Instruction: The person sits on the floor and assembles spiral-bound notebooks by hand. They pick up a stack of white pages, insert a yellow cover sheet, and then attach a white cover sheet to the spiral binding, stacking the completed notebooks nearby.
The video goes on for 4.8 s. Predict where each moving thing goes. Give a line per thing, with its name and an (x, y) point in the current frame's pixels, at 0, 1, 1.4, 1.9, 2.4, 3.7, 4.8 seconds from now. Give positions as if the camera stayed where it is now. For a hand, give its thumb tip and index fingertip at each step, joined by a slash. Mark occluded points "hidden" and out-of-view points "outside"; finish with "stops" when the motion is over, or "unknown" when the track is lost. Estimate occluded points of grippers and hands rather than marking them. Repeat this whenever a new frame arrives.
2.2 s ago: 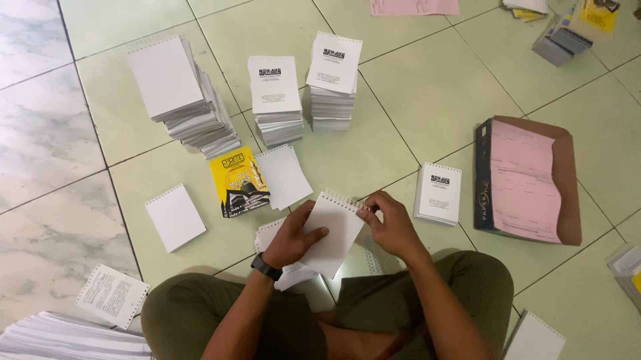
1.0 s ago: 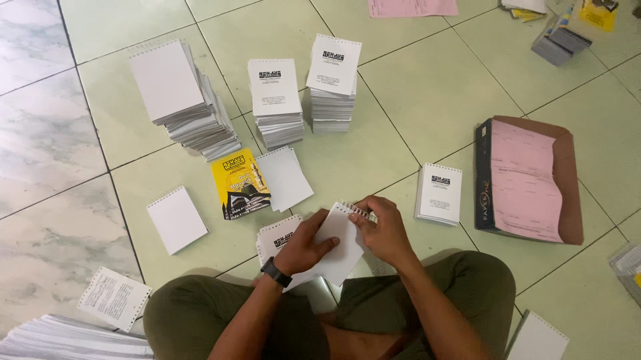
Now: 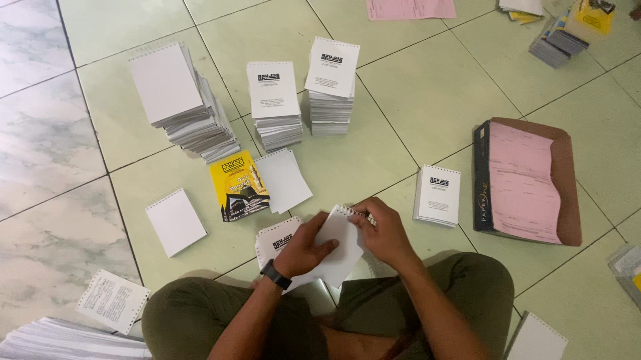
white spiral notebook: (339, 247) (333, 239) (333, 240) (331, 240) (340, 228) (344, 234) (336, 251)
left hand: (336, 242)/(339, 223) (329, 233)/(328, 214) (330, 234)/(330, 215) (330, 236)/(331, 216) (326, 235)/(335, 230) stops
right hand: (351, 216)/(351, 213) (358, 215)/(364, 214) (358, 212)/(364, 212) (355, 217)/(366, 217) (362, 231)/(362, 208) (350, 234)/(353, 222) (351, 226)/(349, 222)

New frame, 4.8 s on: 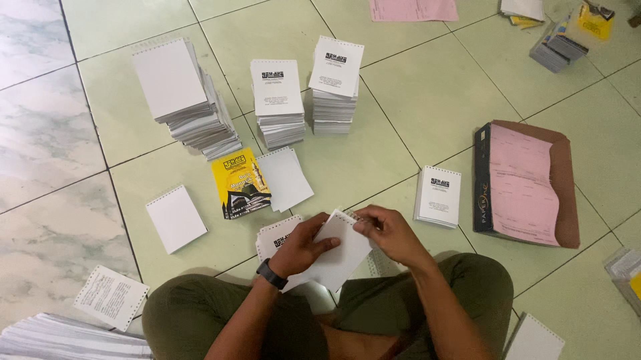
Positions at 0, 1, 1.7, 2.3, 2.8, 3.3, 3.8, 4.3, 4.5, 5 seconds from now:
white spiral notebook: (338, 250) (329, 241) (346, 209) (362, 194) (177, 210) (177, 219) (173, 218) stops
crisscrossed pile of printed pages: (276, 245) (276, 245) (276, 245) (276, 245) (276, 245) (276, 245) (276, 245) (298, 252) (306, 247) (354, 210)
left hand: (340, 239)/(340, 229) (331, 230)/(330, 220) (342, 218)/(329, 208) (354, 202)/(346, 194) (167, 214)/(137, 215) (188, 224)/(147, 229) (175, 219)/(144, 221) (291, 234)/(268, 254) (291, 239)/(280, 258) (346, 212)/(332, 219)
right hand: (353, 225)/(351, 221) (349, 226)/(356, 225) (355, 220)/(352, 209) (370, 209)/(373, 201) (355, 219)/(354, 204) (348, 219)/(348, 209) (390, 210)/(390, 202) (307, 249)/(315, 241) (315, 246)/(327, 232) (359, 214)/(374, 203)

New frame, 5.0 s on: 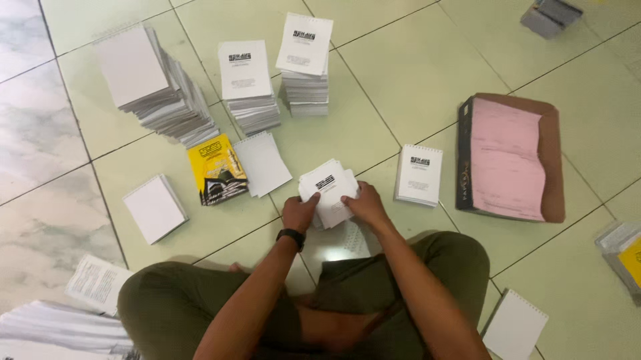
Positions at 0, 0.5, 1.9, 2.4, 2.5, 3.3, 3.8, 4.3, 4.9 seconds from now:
crisscrossed pile of printed pages: (329, 192) (349, 156) (354, 162) stops
block of white punched pages: hidden hidden (303, 201) (300, 201) (299, 201) (203, 164) (153, 180) (174, 182) (182, 195)
yellow cover sheet: (217, 169) (217, 169) (217, 169) (217, 169) (217, 169) (217, 169) (216, 164) (218, 156) (184, 177)
left hand: (322, 194)/(311, 202) (340, 160)/(320, 147) (292, 210)/(288, 198) (288, 211)/(281, 196) (289, 212)/(282, 197) (203, 174)/(196, 166) (146, 185)/(135, 184) (172, 178)/(158, 174) (173, 172)/(169, 178)
right hand: (336, 196)/(353, 184) (363, 165)/(373, 156) (314, 209)/(316, 193) (309, 211)/(312, 196) (310, 210)/(311, 196) (213, 184)/(221, 159) (223, 177)/(235, 173) (225, 167)/(229, 158) (266, 176)/(281, 166)

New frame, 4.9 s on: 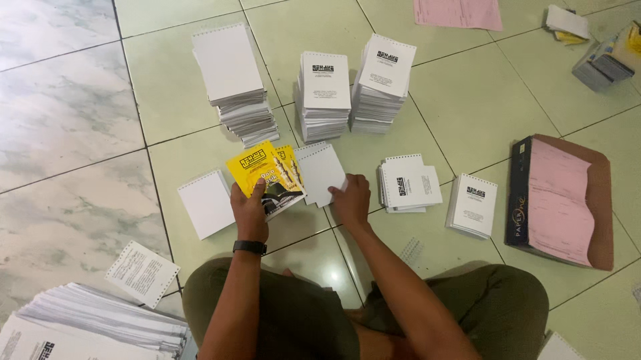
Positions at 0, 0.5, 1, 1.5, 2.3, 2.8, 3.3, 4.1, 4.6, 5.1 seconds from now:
block of white punched pages: (272, 198) (299, 206) (359, 208) (360, 216) (354, 218) (350, 215) (350, 215) (384, 234) (373, 217) (375, 225)
yellow cover sheet: (262, 178) (288, 181) hidden hidden hidden hidden hidden hidden hidden hidden
white cover sheet: (322, 172) (336, 165) (357, 211) (358, 219) (351, 217) (347, 214) (347, 214) (381, 235) (371, 221) (373, 227)
white wire spiral binding: (411, 252) (411, 252) (411, 252) (411, 252) (406, 243) (402, 237) (414, 243) (427, 219) (395, 234) (392, 238)
left hand: (269, 174)/(261, 179) (296, 179)/(291, 175) (352, 214)/(337, 198) (349, 222)/(349, 212) (352, 215)/(334, 198) (350, 213)/(330, 203) (348, 214)/(331, 203) (384, 233)/(375, 217) (365, 224)/(355, 211) (365, 234)/(366, 222)
right hand: (331, 188)/(345, 179) (352, 179)/(355, 187) (372, 217)/(376, 204) (372, 225)/(376, 207) (426, 262)/(412, 249) (423, 245)/(411, 231) (429, 238)/(419, 236) (431, 221)/(428, 213) (391, 233)/(399, 212) (390, 236)/(400, 216)

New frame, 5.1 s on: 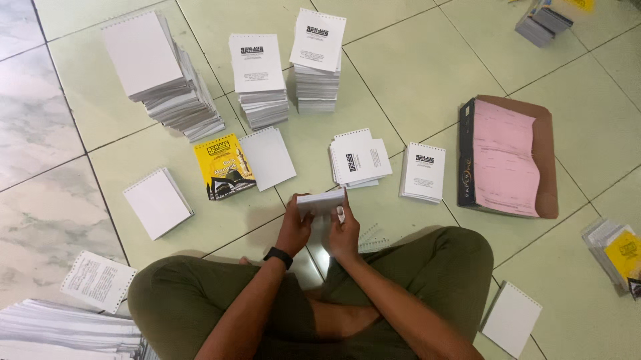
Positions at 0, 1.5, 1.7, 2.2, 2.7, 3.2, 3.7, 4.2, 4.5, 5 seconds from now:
block of white punched pages: (320, 202) (330, 237) (329, 241) (329, 246) (322, 242) (321, 242) (324, 248) (326, 252) (329, 253) (324, 250)
white cover sheet: (320, 205) (330, 237) (329, 241) (329, 246) (322, 242) (321, 242) (324, 248) (326, 252) (329, 253) (324, 250)
white wire spiral binding: (340, 213) (342, 206) (344, 209) (344, 209) (339, 207) (336, 207) (339, 209) (343, 213) (350, 226) (339, 210)
left hand: (311, 212)/(310, 200) (328, 235)/(336, 218) (329, 239)/(337, 222) (329, 241)/(338, 222) (322, 237)/(332, 215) (322, 237)/(330, 215) (326, 242)/(337, 217) stops
right hand: (337, 211)/(345, 190) (339, 211)/(343, 201) (342, 218)/(345, 208) (339, 219)/(342, 207) (344, 212)/(344, 215) stops

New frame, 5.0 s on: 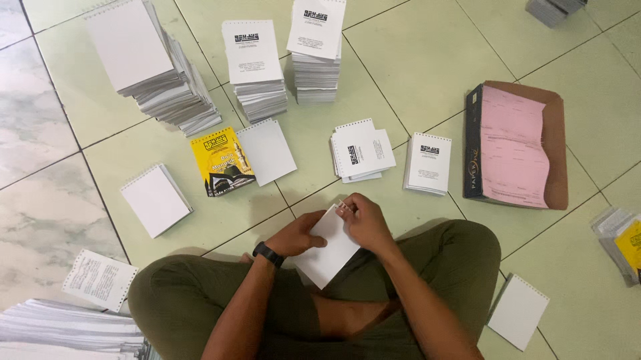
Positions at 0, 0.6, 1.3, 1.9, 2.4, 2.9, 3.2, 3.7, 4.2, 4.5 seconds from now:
block of white punched pages: (325, 247) (325, 244) (321, 235) (319, 233) (317, 232) (320, 233) (323, 234) (326, 238) (331, 244) (334, 249)
white cover sheet: (325, 247) (325, 244) (321, 235) (319, 233) (317, 232) (320, 233) (323, 234) (326, 238) (331, 244) (334, 249)
left hand: (328, 241)/(339, 216) (326, 238)/(336, 215) (317, 233)/(328, 208) (319, 232)/(326, 206) (317, 229)/(325, 203) (323, 231)/(327, 202) (323, 232)/(328, 201) (327, 237)/(336, 213) (329, 239)/(340, 217) (333, 242)/(344, 220)

